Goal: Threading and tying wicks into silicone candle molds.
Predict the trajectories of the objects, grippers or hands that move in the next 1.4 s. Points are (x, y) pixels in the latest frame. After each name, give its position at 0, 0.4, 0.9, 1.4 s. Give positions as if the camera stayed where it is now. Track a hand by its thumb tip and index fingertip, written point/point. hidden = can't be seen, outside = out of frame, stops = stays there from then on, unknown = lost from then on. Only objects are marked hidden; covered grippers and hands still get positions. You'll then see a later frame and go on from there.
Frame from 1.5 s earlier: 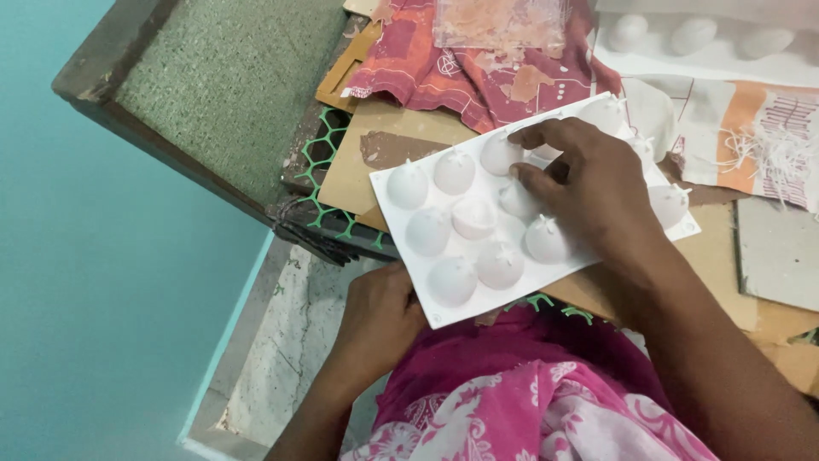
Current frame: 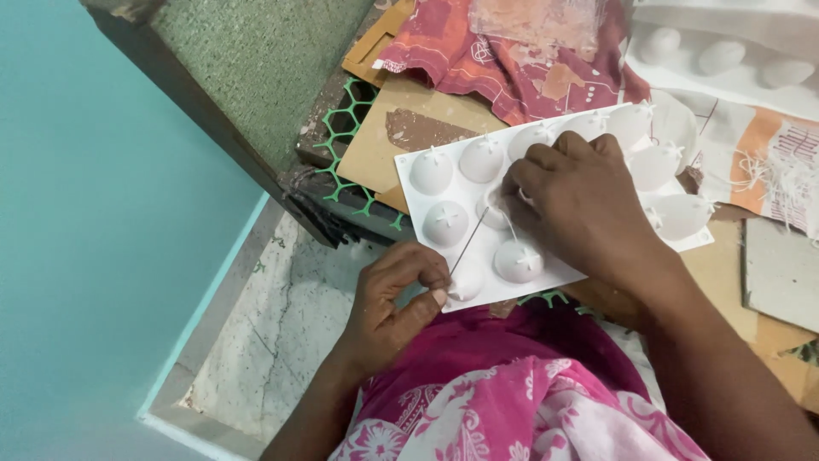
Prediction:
long thin metal needle: (468, 242) (464, 238) (455, 240) (443, 223)
white cotton wick: (508, 222) (515, 229) (515, 222) (506, 193)
left hand: (438, 298)/(434, 295) (436, 293)/(432, 292) (430, 295)/(429, 290) (426, 271)/(422, 272)
right hand: (512, 201)/(524, 189) (508, 211)/(506, 197) (512, 203)/(519, 193) (522, 186)/(524, 170)

